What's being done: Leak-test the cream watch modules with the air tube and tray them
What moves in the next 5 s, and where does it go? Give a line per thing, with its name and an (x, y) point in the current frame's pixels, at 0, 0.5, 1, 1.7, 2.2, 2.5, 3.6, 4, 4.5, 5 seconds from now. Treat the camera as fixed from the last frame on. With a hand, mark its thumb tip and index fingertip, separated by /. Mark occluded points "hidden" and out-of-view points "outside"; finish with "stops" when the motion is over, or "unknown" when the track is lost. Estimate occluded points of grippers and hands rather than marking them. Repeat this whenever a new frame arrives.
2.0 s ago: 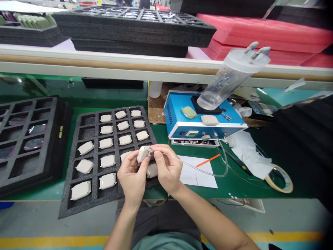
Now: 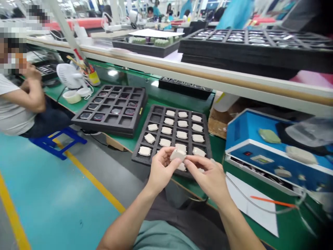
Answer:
cream watch module: (178, 155) (167, 172) (158, 149) (145, 136) (155, 120) (155, 124) (156, 128) (173, 141) (180, 146) (182, 147)
cream watch module: (152, 127) (152, 127) (152, 127) (152, 127) (157, 126) (167, 129) (163, 132) stops
clear air tube: (255, 203) (241, 189) stops
left hand: (183, 159)/(178, 152) (170, 174)/(165, 168) (162, 150)/(156, 143) (154, 133)/(153, 133) (158, 125)/(156, 122) (170, 125)/(165, 124) (163, 130)/(161, 129) (171, 131)/(175, 139) (183, 140)/(182, 145) (185, 142)/(185, 145)
right hand: (186, 160)/(183, 161) (177, 173)/(173, 174) (244, 175)/(238, 175) (198, 144)/(195, 146) (197, 144)/(194, 148) (175, 135)/(170, 135) (190, 149)/(189, 152) (185, 154)/(183, 157) (187, 156)/(184, 159) (188, 155)/(186, 155)

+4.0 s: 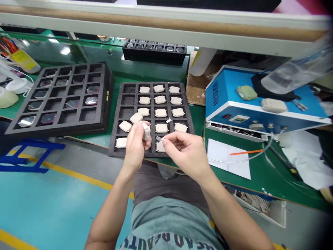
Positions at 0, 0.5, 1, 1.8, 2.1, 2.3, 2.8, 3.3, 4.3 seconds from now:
cream watch module: (146, 131) (156, 134) (159, 134) (170, 139) (165, 129) (150, 129) (162, 120) (166, 119) (166, 119)
clear air tube: (226, 162) (226, 162) (226, 162) (226, 162) (227, 159) (238, 148) (229, 129) (224, 127) (223, 127)
left hand: (140, 120)/(149, 126) (156, 127)/(158, 131) (161, 128)/(162, 130) (169, 129)/(172, 134) (177, 130)/(169, 129) (165, 129)/(155, 129) (164, 121)/(161, 116) (169, 124)/(163, 115) (169, 125)/(164, 115)
right hand: (162, 142)/(161, 145) (166, 143)/(163, 146) (167, 141)/(165, 141) (178, 149)/(184, 133) (248, 157)/(238, 159) (265, 144)/(251, 150) (185, 116)/(182, 117) (188, 120)/(183, 119) (187, 120)/(182, 119)

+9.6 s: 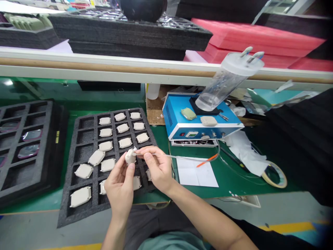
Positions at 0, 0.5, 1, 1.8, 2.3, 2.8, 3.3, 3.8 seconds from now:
cream watch module: (130, 156) (130, 156) (130, 156) (126, 156) (157, 152) (164, 157) (162, 160) (165, 161)
clear air tube: (187, 158) (188, 158) (191, 160) (209, 186) stops
orange stick tool: (207, 160) (207, 160) (207, 160) (207, 160) (208, 160) (234, 161) (191, 163) (191, 163)
left hand: (134, 163)/(127, 153) (135, 162)/(127, 153) (134, 162)/(126, 153) (139, 158)/(122, 153) (168, 160)/(156, 151) (158, 152)/(169, 152) (154, 155)/(169, 154) (159, 155)/(170, 156)
right hand: (146, 154)/(140, 155) (146, 153)/(140, 155) (145, 154)/(139, 155) (228, 191)/(216, 185) (215, 156)/(210, 156) (247, 170)/(239, 169) (199, 165)/(196, 166) (200, 164)/(196, 166)

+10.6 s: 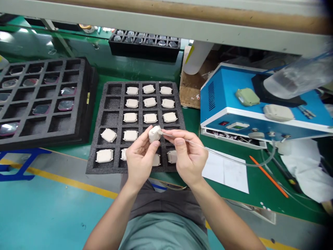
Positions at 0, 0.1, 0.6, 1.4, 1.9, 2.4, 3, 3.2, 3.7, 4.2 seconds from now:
cream watch module: (155, 133) (155, 133) (154, 134) (153, 130) (153, 130) (152, 130) (154, 126) (153, 126) (153, 129) (154, 132)
clear air tube: (225, 157) (225, 157) (224, 156) (238, 152) (239, 152) (238, 152) (233, 146) (230, 146) (240, 152) (243, 157)
left hand: (160, 140)/(152, 126) (160, 140)/(152, 126) (160, 140)/(152, 125) (158, 136)/(149, 122) (158, 135)/(148, 122) (158, 135)/(148, 121) (160, 129)/(147, 117) (161, 130)/(147, 118) (158, 135)/(149, 121) (159, 138)/(151, 124)
right hand: (178, 139)/(171, 136) (177, 138)/(171, 136) (177, 139)/(171, 137) (176, 133)/(169, 131) (177, 133)/(168, 131) (178, 133)/(168, 131) (180, 126)/(164, 125) (179, 127)/(164, 126) (179, 131)/(168, 130) (176, 135)/(170, 134)

